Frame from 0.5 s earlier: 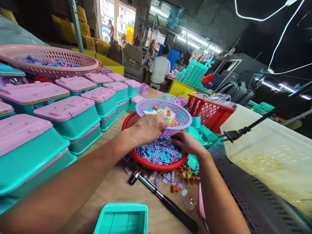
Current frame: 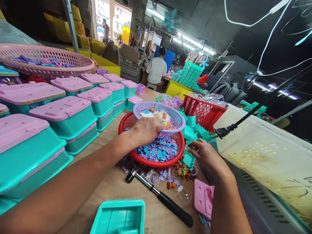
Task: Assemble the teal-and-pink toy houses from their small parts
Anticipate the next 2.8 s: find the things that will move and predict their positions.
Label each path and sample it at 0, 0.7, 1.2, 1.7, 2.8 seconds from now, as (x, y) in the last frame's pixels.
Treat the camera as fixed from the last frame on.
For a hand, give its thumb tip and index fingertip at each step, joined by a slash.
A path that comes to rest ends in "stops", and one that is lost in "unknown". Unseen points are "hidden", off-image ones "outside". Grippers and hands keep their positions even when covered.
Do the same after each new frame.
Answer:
lavender plastic basket: (159, 118) (153, 130) stops
open teal toy house body: (119, 219) (119, 219) (126, 208) (130, 197) (133, 189)
left hand: (156, 131)/(158, 132) (160, 168)/(160, 160) outside/(126, 204) outside (123, 207)/(116, 220)
right hand: (188, 146)/(186, 145) (174, 134)/(176, 133) outside outside outside

